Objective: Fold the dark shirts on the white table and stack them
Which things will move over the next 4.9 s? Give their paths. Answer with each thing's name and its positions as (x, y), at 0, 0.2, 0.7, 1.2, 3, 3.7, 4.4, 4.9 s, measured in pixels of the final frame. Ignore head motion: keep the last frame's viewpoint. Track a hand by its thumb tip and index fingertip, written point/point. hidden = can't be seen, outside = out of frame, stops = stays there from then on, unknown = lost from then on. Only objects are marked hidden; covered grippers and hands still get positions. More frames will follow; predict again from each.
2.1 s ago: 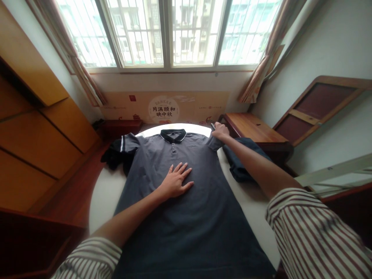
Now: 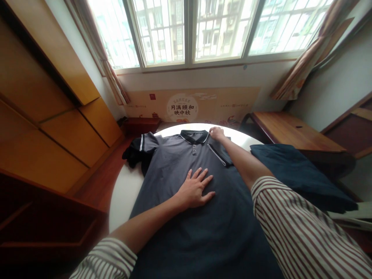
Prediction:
dark gray polo shirt with white trim: (196, 191) (197, 190) (197, 192) (193, 190) (189, 187) stops
right hand: (210, 133)/(209, 134) (210, 135)/(208, 132) (196, 180)/(192, 175) (195, 204)/(191, 188) unknown

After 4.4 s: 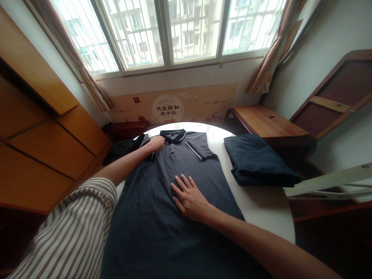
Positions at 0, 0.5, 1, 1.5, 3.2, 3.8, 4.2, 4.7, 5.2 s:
left hand: (163, 144)/(163, 144) (151, 133)/(151, 134) (156, 157)/(155, 152) (150, 152)/(154, 151) (153, 148)/(154, 147) (124, 270)/(139, 261) (125, 272)/(137, 258) (126, 273)/(136, 263) (129, 277)/(141, 270)

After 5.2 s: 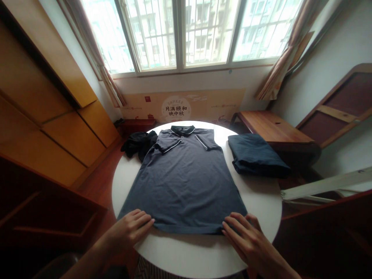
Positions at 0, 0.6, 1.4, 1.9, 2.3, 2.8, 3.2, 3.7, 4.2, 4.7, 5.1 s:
left hand: (147, 226)/(155, 224) (151, 222)/(158, 224) (112, 217)/(123, 200) (119, 235)/(123, 230) (122, 224)/(118, 237) (157, 162)/(166, 152) (160, 144)/(162, 142) (147, 138)/(146, 136) (146, 130)/(142, 129) (172, 145)/(171, 141) (162, 132)/(161, 131)
right hand: (228, 233)/(221, 227) (220, 222)/(208, 218) (270, 232)/(247, 207) (273, 237)/(259, 228) (273, 243)/(265, 235) (208, 179)/(209, 183) (206, 174)/(209, 181) (205, 175)/(207, 181) stops

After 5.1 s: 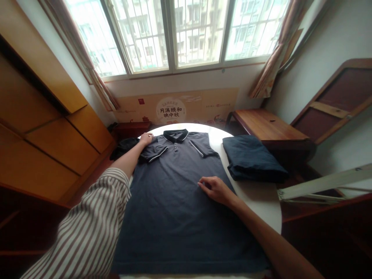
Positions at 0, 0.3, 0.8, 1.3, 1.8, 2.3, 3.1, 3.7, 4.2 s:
left hand: (154, 137)/(153, 136) (154, 139)/(157, 134) (154, 138)/(154, 138) (153, 137)/(150, 136) (160, 145)/(160, 141) (144, 268)/(159, 235) (100, 264)/(123, 250) (103, 274)/(103, 278) (111, 256)/(104, 268)
right hand: (199, 184)/(200, 188) (199, 184)/(200, 188) (198, 185)/(200, 188) (198, 185)/(200, 188) (197, 191)/(196, 187) (220, 276)/(208, 234) (254, 249)/(232, 235) (266, 268)/(252, 247) (222, 238)/(210, 212)

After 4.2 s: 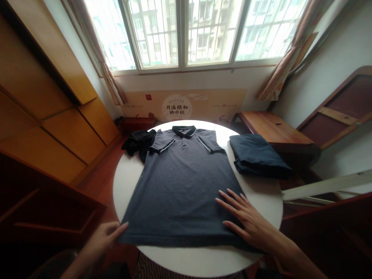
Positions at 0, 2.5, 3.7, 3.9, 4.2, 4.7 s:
dark gray polo shirt with white trim: (185, 173) (185, 174) (214, 177) (212, 178) (214, 171) (211, 166)
left hand: (129, 228)/(122, 238) (158, 231)/(151, 238) (276, 274)/(274, 261) (239, 241)/(247, 236) (187, 139)/(187, 142) (193, 126)/(191, 127)
right hand: (227, 222)/(217, 199) (157, 137)/(155, 133) (214, 133)/(213, 130) (215, 136)/(214, 132) (199, 197)/(206, 197) (189, 221)/(189, 218)

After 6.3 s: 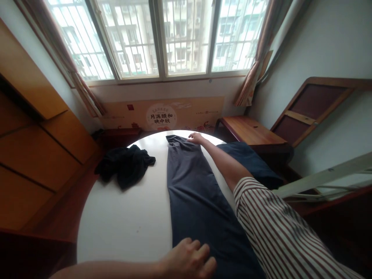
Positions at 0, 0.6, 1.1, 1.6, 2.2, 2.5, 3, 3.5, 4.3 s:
dark gray polo shirt with white trim: (194, 190) (193, 189) (193, 190) (195, 189) (193, 189) (194, 188) (193, 187) (195, 194) (195, 199)
right hand: (187, 141)/(188, 140) (183, 139)/(184, 139) (191, 144)/(195, 142) (192, 140)/(193, 138) (168, 145)/(169, 141) (169, 144)/(171, 140) (168, 142)/(171, 140) (238, 231)/(229, 222) outside

